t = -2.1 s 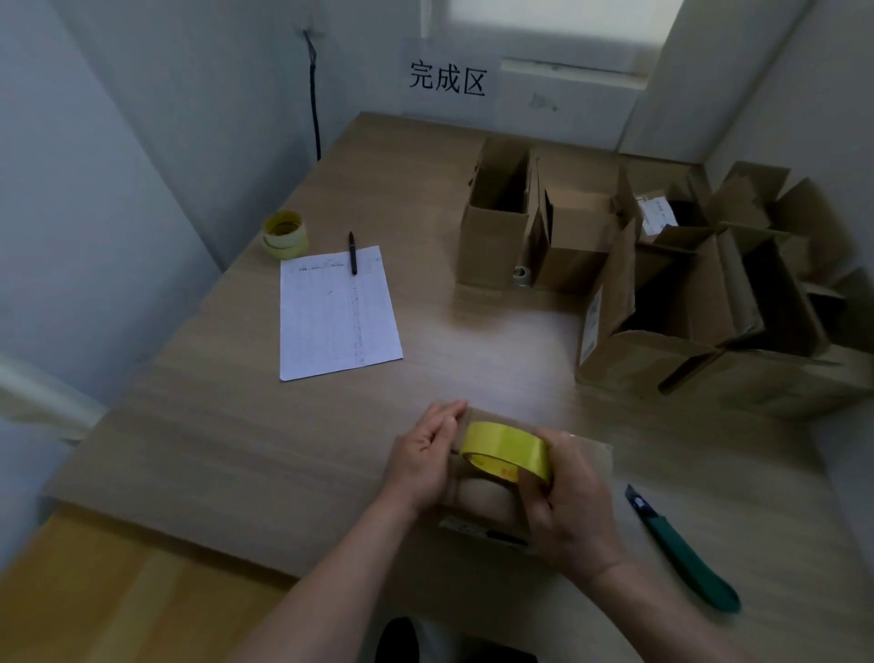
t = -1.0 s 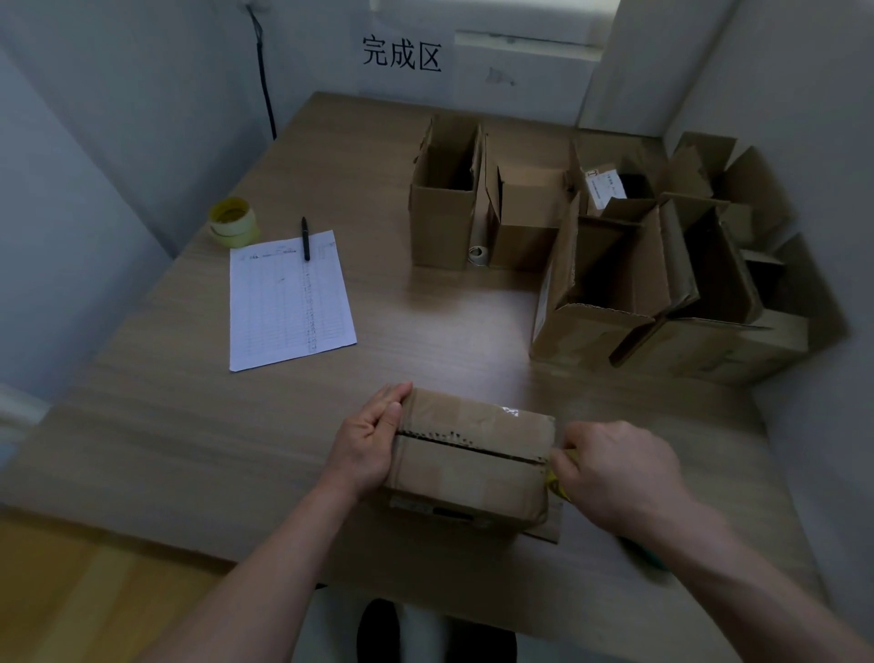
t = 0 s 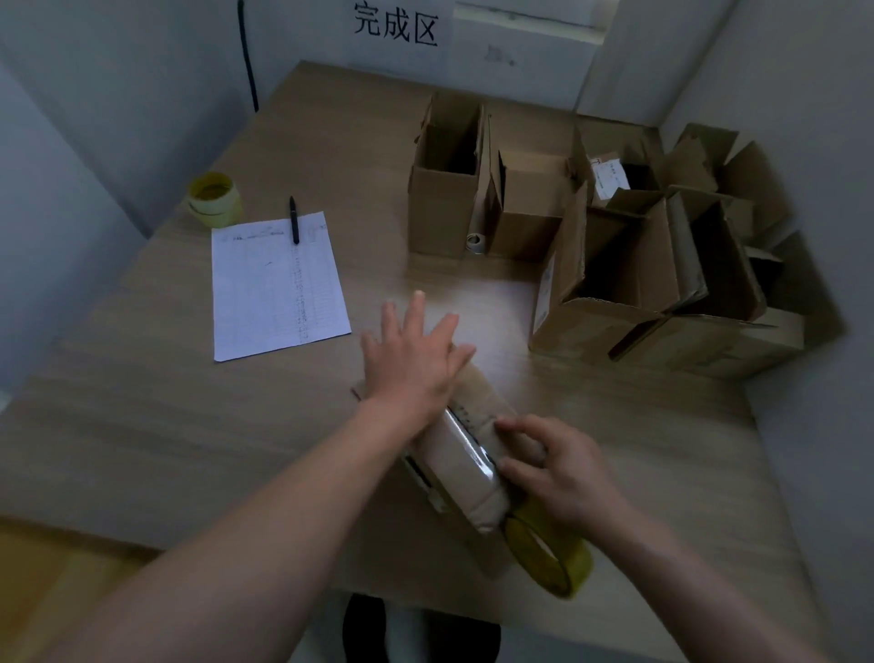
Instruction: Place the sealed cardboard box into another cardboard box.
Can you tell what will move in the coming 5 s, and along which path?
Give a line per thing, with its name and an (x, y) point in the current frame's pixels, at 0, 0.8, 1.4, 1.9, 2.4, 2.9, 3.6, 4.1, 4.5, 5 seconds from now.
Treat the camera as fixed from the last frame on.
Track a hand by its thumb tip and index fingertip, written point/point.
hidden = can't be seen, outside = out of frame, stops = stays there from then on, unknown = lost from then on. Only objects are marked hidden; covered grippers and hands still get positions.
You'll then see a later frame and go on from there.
small taped cardboard box: (457, 451) (467, 397) stops
yellow-core packing tape roll: (548, 550) (459, 524) (460, 517) (458, 512) (452, 512) (453, 518) (451, 518) (459, 502) (457, 499) (450, 512)
green utility knife: (656, 546) (656, 546) hidden hidden hidden (616, 520) (516, 579) (511, 590) (640, 549) (632, 648)
left hand: (464, 345)/(454, 318) (470, 513)/(437, 482) (452, 486)/(458, 478) (453, 487)/(462, 477) (460, 473)/(459, 472) (456, 480)/(457, 484) (458, 474)/(454, 476) (457, 471)/(454, 482) (457, 470)/(454, 487) (436, 482)/(438, 491)
right hand: (496, 461)/(493, 420) (462, 432)/(459, 382) (467, 424)/(463, 378) (464, 422)/(462, 376) (461, 420)/(461, 376) (633, 566)/(640, 521) (538, 545)/(536, 510) (524, 543)/(530, 529) (656, 573)/(657, 535) (462, 467)/(459, 432)

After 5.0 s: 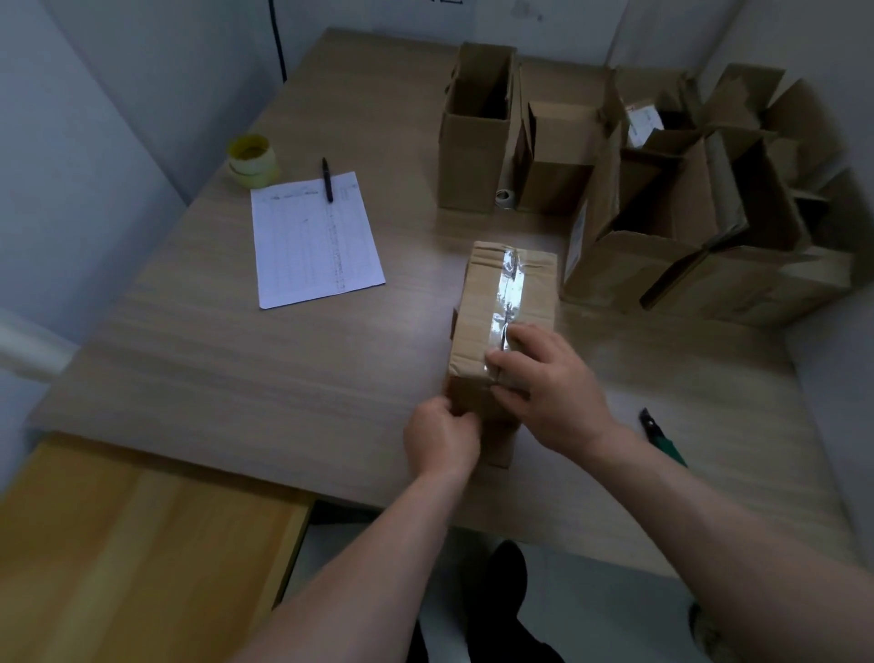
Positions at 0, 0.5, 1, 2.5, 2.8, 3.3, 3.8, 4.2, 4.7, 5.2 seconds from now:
yellow-core packing tape roll: (487, 435) (480, 445) (468, 440) (527, 487) (531, 479) (535, 469) (602, 412) (575, 388) (567, 390) (574, 380)
left hand: (473, 407)/(475, 415) (488, 418)/(486, 425) (466, 388)/(467, 404) (499, 435)/(496, 429) (487, 425)/(478, 417) (506, 420)/(509, 440) (452, 370)/(426, 405) (449, 357)/(420, 386) (514, 382)/(520, 337) (502, 388)/(511, 335)
right hand: (498, 392)/(496, 360) (486, 391)/(498, 358) (504, 428)/(526, 378) (500, 450)/(504, 464) (503, 444)/(509, 459) (502, 434)/(509, 441) (567, 400)/(583, 366) (542, 388)/(552, 341) (542, 399)/(551, 354) (547, 401)/(548, 348)

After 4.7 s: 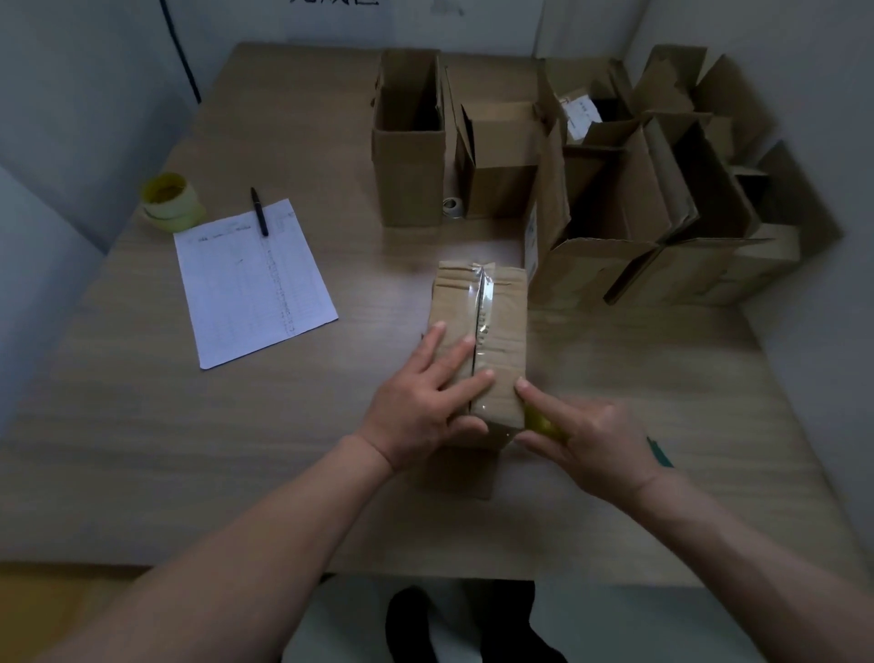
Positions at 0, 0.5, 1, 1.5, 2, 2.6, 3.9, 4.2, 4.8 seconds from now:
small taped cardboard box: (477, 353) (475, 357) (496, 358) (458, 367) (436, 391) stops
yellow-core packing tape roll: (545, 420) (550, 407) (564, 413) (570, 413) (572, 373) (575, 359) (569, 362) (561, 384) (592, 377)
green utility knife: (660, 454) (660, 454) (660, 454) hidden hidden (655, 468) hidden (686, 488) (686, 488)
left hand: (488, 419)/(487, 367) (477, 429)/(477, 368) (534, 462)/(551, 353) (523, 439)/(544, 371) (549, 411)/(552, 398) (550, 393)/(546, 373) (558, 389)/(560, 373) (554, 363)/(542, 352) (560, 401)/(545, 374)
right hand: (520, 434)/(522, 381) (525, 434)/(518, 376) (530, 442)/(529, 364) (566, 427)/(565, 407) (560, 390)/(569, 365) (661, 485)/(652, 460) (546, 386)/(550, 319) (552, 397)/(536, 356) (587, 403)/(587, 345)

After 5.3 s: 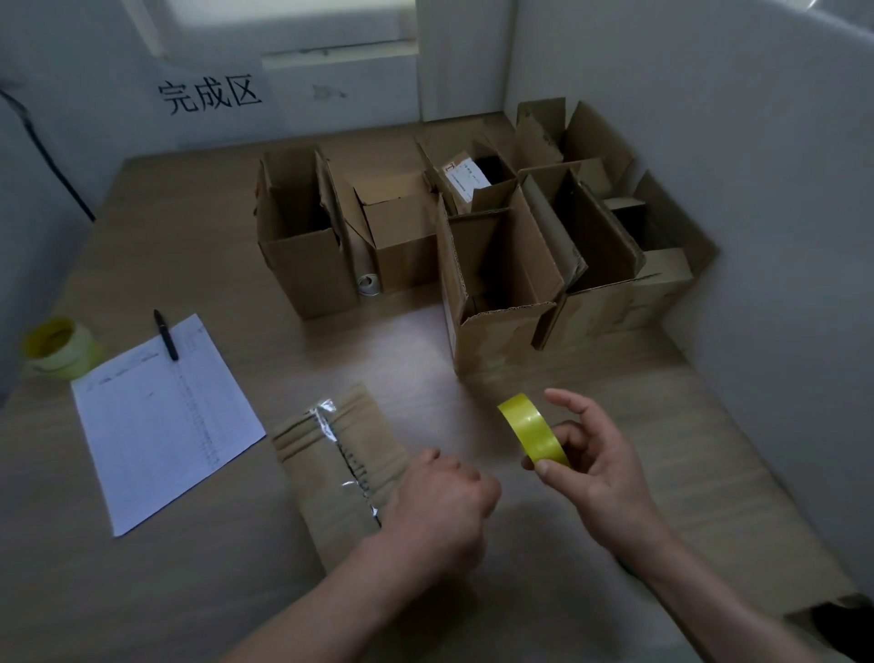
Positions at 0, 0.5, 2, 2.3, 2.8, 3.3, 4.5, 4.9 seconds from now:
small taped cardboard box: (362, 485) (349, 482) (384, 417) (382, 417) (393, 411) (399, 406) (398, 397) (398, 397)
yellow-core packing tape roll: (534, 433) (512, 431) (552, 433) (555, 430) (546, 438) (514, 446) (494, 539) (489, 452)
left hand: (469, 516)/(481, 500) (431, 534)/(426, 538) (344, 428)/(363, 418) (471, 477)/(420, 400) (436, 474)/(420, 391) (445, 465)/(439, 387) (392, 494)/(397, 505) (360, 465)/(362, 471)
right hand: (535, 464)/(545, 392) (504, 458)/(524, 393) (539, 445)/(570, 391) (541, 443)/(577, 385) (532, 450)/(568, 393) (503, 468)/(538, 395) (481, 542)/(469, 457) (464, 468)/(453, 411)

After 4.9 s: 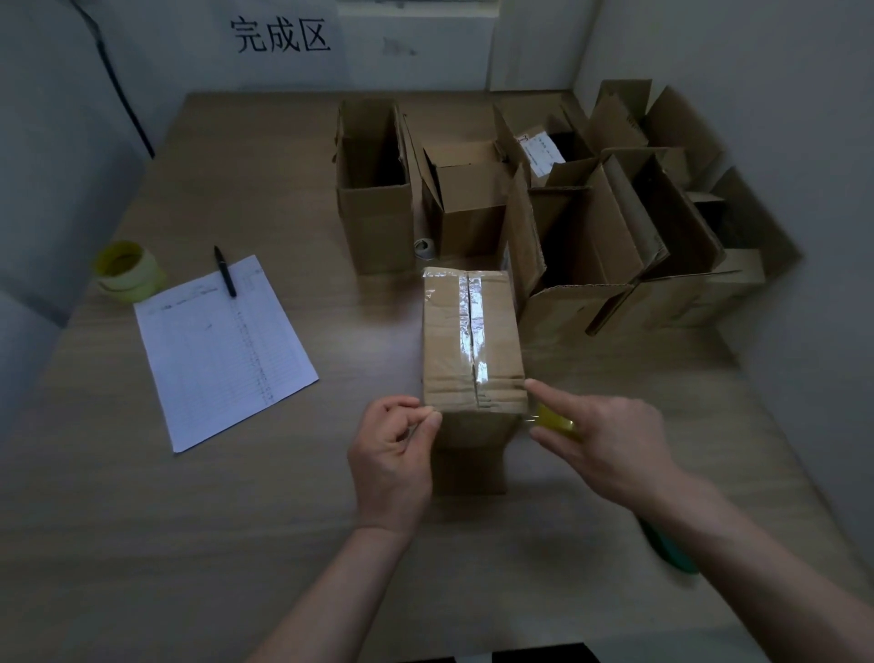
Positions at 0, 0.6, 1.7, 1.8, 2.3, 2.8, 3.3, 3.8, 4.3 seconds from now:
small taped cardboard box: (472, 355) (469, 349) (456, 394) (452, 394) (450, 397) (442, 405) stops
yellow-core packing tape roll: (557, 420) (549, 392) (552, 428) (551, 433) (587, 403) (591, 401) (591, 396) (593, 394) (592, 389)
green utility knife: (665, 541) (665, 541) (665, 541) (665, 541) (652, 511) (643, 491) (603, 504) (584, 481) (572, 463)
left hand: (430, 415)/(431, 421) (468, 384)/(457, 341) (499, 439)/(504, 387) (532, 474)/(547, 389) (554, 429)/(567, 398) (550, 422)/(551, 408) (559, 423)/(555, 408) (560, 423)/(558, 407) (559, 415)/(554, 399)
right hand: (530, 431)/(525, 376) (513, 416)/(515, 382) (510, 455)/(509, 436) (514, 459)/(507, 438) (548, 428)/(547, 400) (633, 502)/(677, 470) (604, 523)/(598, 490) (589, 504)/(580, 465) (592, 473)/(586, 464)

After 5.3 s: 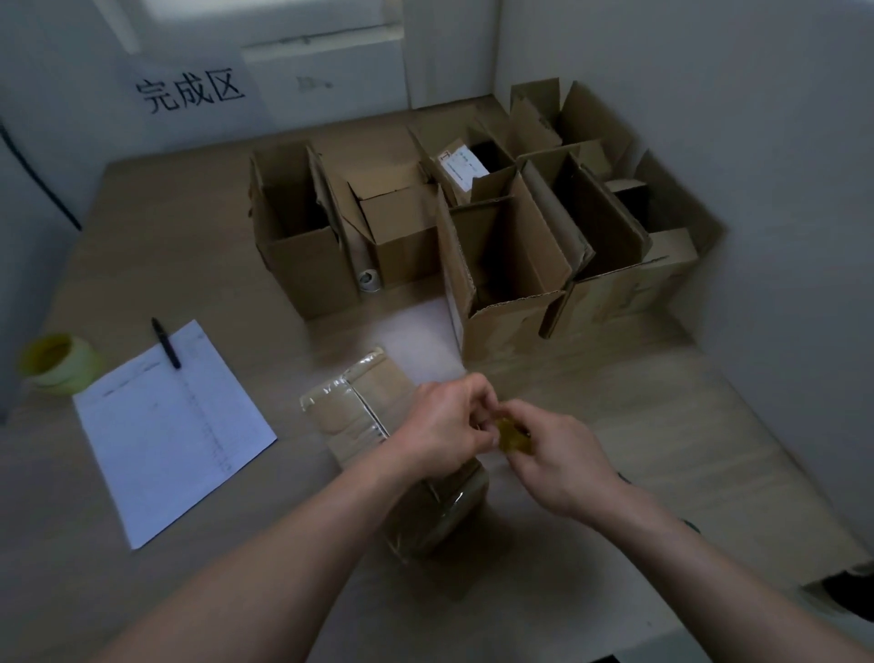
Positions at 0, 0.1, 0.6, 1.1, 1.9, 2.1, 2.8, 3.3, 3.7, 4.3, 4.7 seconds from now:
small taped cardboard box: (396, 451) (396, 451) (396, 451) (396, 442) (395, 428) (399, 421) (398, 422) (400, 432) (408, 428) stops
yellow-core packing tape roll: (512, 433) (512, 430) (546, 438) (594, 483) (594, 483) (594, 483) (594, 483) (594, 483) hidden hidden hidden
left hand: (493, 442)/(495, 416) (493, 442)/(490, 419) (479, 400)/(478, 389) (473, 490)/(457, 438) (449, 486)/(423, 442) (446, 490)/(423, 439) (442, 487)/(432, 441) (401, 345)/(387, 342) (379, 338)/(377, 356) stops
right hand: (503, 443)/(487, 409) (504, 444)/(495, 434) (544, 445)/(569, 450) (507, 474)/(517, 437) (438, 456)/(425, 426) (437, 462)/(428, 431) (435, 457)/(430, 431) (435, 461)/(428, 433) (385, 345)/(386, 336) (406, 333)/(400, 336) (392, 334)/(387, 346)

